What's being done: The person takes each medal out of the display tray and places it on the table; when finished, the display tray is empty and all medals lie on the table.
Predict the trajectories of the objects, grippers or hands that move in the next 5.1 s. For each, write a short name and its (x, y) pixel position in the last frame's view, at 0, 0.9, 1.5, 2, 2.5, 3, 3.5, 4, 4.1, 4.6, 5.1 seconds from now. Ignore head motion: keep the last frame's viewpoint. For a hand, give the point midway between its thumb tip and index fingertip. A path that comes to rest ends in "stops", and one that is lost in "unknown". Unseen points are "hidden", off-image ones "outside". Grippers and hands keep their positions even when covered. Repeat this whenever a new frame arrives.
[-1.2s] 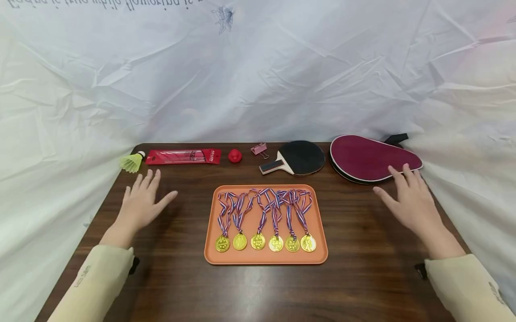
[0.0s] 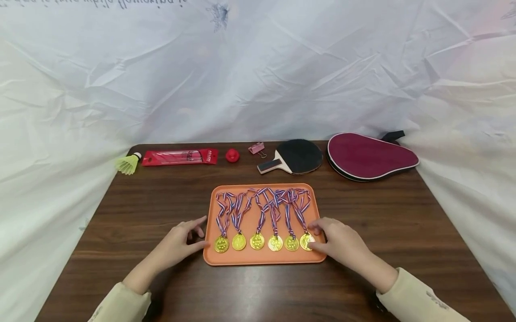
gold medal with striped ribbon: (306, 241) (305, 243) (311, 232) (338, 204) (341, 215) (341, 228) stops
right hand: (311, 239) (310, 242) (317, 230) (347, 203) (348, 213) (349, 225) (350, 225) (330, 224) (321, 231) (299, 242) (293, 244)

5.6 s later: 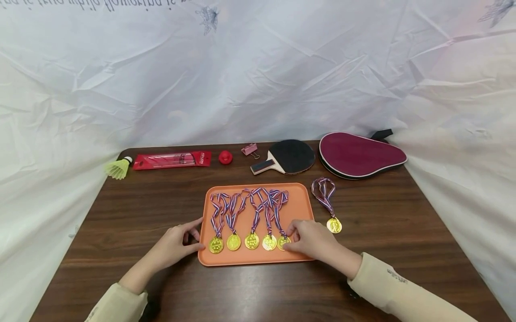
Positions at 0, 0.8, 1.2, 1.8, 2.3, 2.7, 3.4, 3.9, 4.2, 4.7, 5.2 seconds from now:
gold medal with striped ribbon: (284, 242) (287, 241) (289, 242) (303, 224) (339, 208) (371, 204) (366, 231) (367, 232) stops
right hand: (288, 244) (289, 243) (292, 241) (309, 224) (347, 207) (381, 206) (373, 229) (373, 230) (373, 231) (374, 232) (375, 225)

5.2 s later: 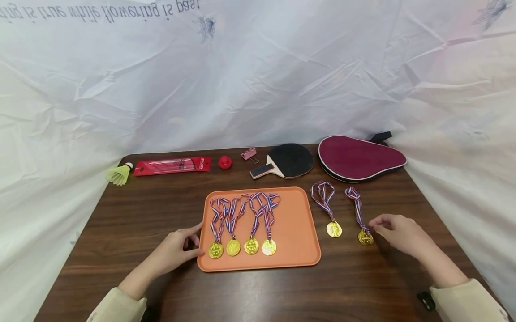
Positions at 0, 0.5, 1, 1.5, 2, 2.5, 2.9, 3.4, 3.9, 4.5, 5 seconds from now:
gold medal with striped ribbon: (268, 247) (268, 247) (268, 247) (268, 247) (268, 247) (267, 246) (271, 243) (272, 242) (272, 241) (271, 240) (279, 227)
right hand: (374, 228) (343, 219) (301, 229) (279, 241) (271, 247) (270, 246) (275, 245) (275, 244) (275, 244) (276, 241) (286, 227)

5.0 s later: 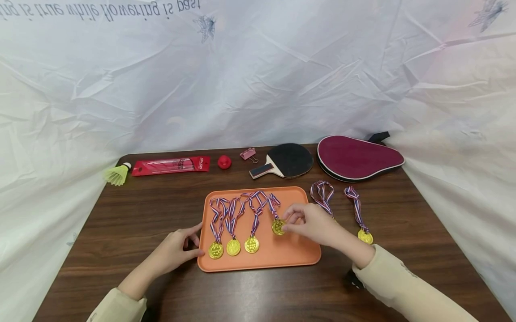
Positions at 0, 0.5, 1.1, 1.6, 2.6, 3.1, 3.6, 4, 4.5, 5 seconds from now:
gold medal with striped ribbon: (279, 227) (314, 210) (370, 206) (388, 214) (387, 227) stops
right hand: (286, 227) (322, 211) (380, 208) (398, 216) (395, 227) (397, 230) (392, 217) (357, 212) (316, 206) (310, 203)

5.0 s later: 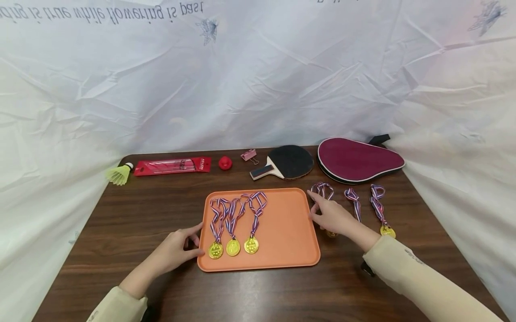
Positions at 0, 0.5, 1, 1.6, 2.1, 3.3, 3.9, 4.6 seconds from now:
gold medal with striped ribbon: (216, 250) (216, 250) (216, 250) (216, 250) (213, 249) (176, 214) (171, 228) (172, 238)
left hand: (204, 239) (203, 239) (212, 251) (215, 254) (211, 253) (173, 216) (167, 229) (169, 238)

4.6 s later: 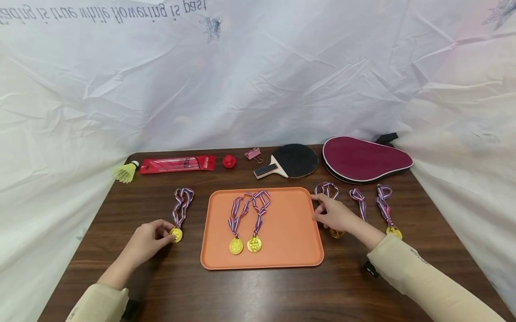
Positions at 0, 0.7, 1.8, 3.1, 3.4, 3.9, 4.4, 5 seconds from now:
gold medal with striped ribbon: (235, 246) (235, 246) (236, 245) (237, 243) (234, 237) (219, 226) (184, 218) (153, 211)
left hand: (172, 235) (216, 244) (237, 250) (236, 245) (233, 238) (216, 228) (180, 220) (150, 213)

